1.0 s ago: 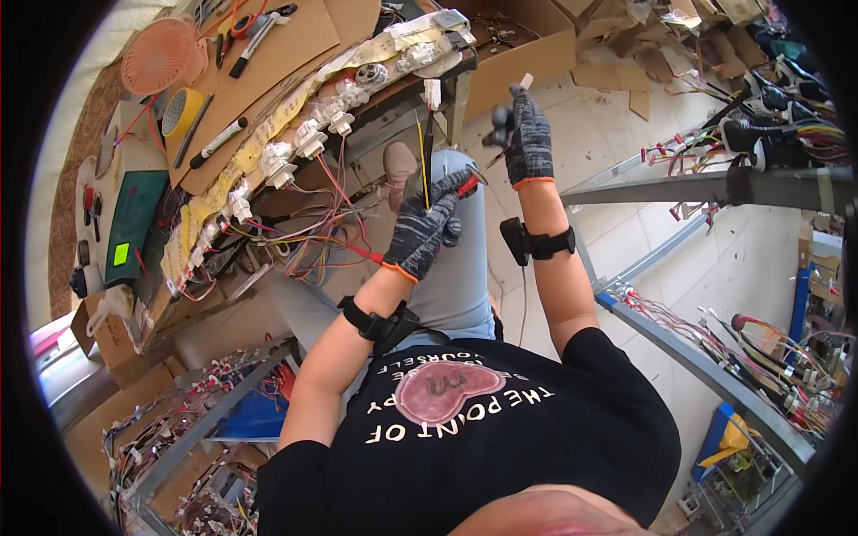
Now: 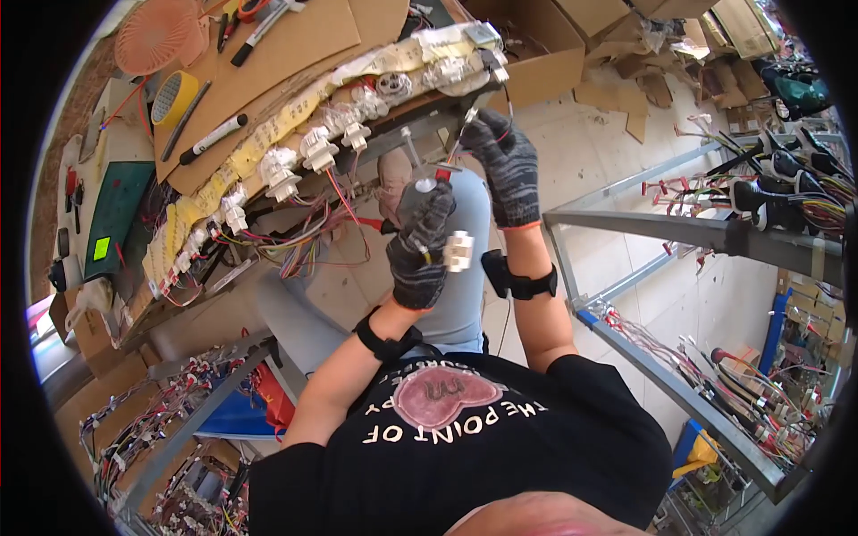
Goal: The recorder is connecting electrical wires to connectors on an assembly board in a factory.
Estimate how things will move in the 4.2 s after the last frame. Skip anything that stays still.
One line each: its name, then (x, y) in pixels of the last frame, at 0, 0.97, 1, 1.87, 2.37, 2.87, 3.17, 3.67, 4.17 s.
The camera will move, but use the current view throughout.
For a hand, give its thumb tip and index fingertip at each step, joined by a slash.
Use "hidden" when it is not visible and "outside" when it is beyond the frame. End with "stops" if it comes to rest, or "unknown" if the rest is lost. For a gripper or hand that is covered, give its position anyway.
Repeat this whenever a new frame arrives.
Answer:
wire harness with black sleeve and white connectors: (434, 201) (449, 200) (449, 197) (441, 200) (439, 219) (433, 186) (402, 183) stops
left hand: (437, 220)/(440, 191) (461, 215)/(451, 173) (461, 213)/(451, 172) (448, 195)/(435, 161) (444, 221)/(414, 184) (422, 227)/(425, 189) (380, 223)/(397, 212) (405, 213)/(382, 175) (410, 216)/(411, 185)
right hand: (482, 117)/(479, 110) (456, 96)/(455, 99) (452, 105)/(452, 105) (450, 101)/(444, 103) (450, 92)/(442, 100) (467, 97)/(461, 96) (502, 114)/(514, 101) (413, 141)/(405, 123) (430, 126)/(414, 117)

